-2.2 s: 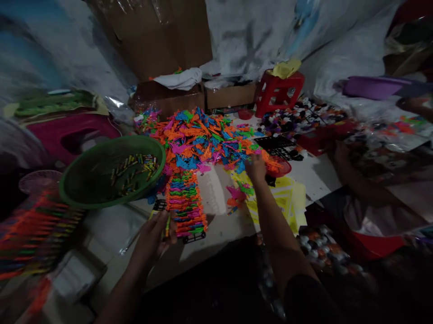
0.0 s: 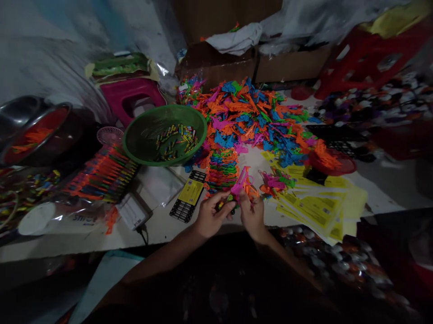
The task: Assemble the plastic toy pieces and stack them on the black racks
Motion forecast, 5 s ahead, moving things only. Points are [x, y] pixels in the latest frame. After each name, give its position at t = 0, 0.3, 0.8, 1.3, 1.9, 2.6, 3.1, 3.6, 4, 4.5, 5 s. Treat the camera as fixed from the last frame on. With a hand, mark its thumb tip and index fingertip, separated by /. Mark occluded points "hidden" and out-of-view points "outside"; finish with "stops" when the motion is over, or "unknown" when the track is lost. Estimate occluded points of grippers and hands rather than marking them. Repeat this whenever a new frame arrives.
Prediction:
pink and orange plastic toy piece: [242, 186] [269, 184] [272, 182] stops
pink plastic toy piece: hidden hidden [242, 148] [261, 154] [223, 179] [220, 192] [199, 194] [203, 197] [219, 201] [218, 200] [197, 218]
long orange plastic toy piece: hidden hidden hidden hidden hidden hidden hidden [288, 184] [259, 204] [236, 201] [299, 204]
small striped plastic sticks: [222, 204] [212, 192] [197, 174] [193, 177] hidden hidden hidden hidden hidden hidden hidden
left hand: [238, 203]/[236, 194] [216, 188]/[211, 176] [202, 180]/[193, 169] [203, 179]/[197, 174] [202, 178]/[200, 178] [217, 208]/[217, 202] [201, 206]/[194, 200] [198, 205]/[198, 202] [213, 209]/[211, 200] [216, 211]/[216, 204] [201, 218]/[199, 214]
right hand: [241, 190]/[236, 197] [269, 175]/[274, 181] [242, 156]/[242, 151] [254, 164]/[260, 166] [223, 192]/[230, 188] [222, 209]/[221, 202] [262, 186]/[274, 192] [280, 186]/[277, 188] [254, 212]/[250, 211] [223, 210]/[223, 211] [276, 206]/[269, 206]

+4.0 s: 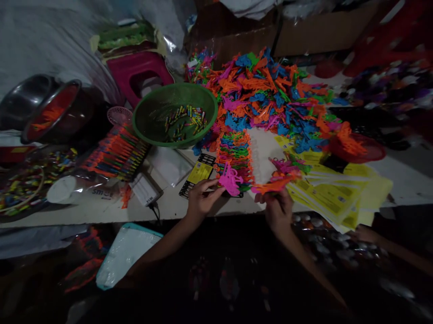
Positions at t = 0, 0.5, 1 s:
pink plastic toy piece: [230, 182] [230, 180] [207, 198]
long orange plastic toy piece: [273, 185] [248, 181] [316, 189]
left hand: [224, 189]/[221, 181] [227, 191]/[227, 184] [211, 198]/[209, 194]
right hand: [267, 193]/[263, 192] [234, 189]/[234, 191] [290, 190]/[282, 190]

